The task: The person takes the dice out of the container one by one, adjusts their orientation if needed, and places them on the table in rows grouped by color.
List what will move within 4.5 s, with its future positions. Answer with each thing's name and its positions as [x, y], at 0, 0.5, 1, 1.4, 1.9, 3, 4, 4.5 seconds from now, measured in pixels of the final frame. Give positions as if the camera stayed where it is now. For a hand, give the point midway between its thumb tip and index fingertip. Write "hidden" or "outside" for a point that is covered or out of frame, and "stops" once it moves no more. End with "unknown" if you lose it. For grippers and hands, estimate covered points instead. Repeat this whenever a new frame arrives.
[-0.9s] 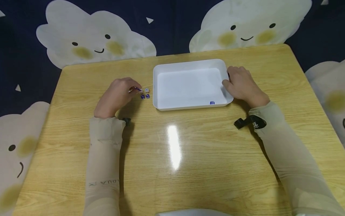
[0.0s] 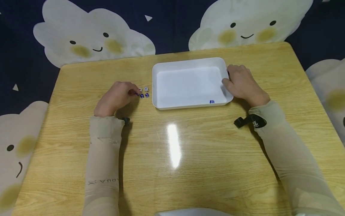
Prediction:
left hand: [140, 95] [140, 96] [139, 96] [139, 96] [141, 84] [186, 91] [210, 100] [213, 105]

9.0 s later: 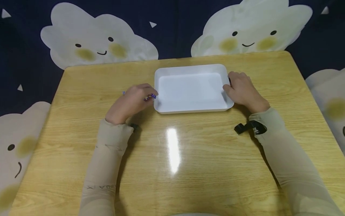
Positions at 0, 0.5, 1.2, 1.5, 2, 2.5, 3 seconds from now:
blue die: [154, 96] [145, 93] [139, 92] [136, 92] [133, 95] [133, 97] [133, 98]
left hand: [156, 97] [148, 95] [141, 93] [137, 94] [134, 95] [134, 97] [134, 99]

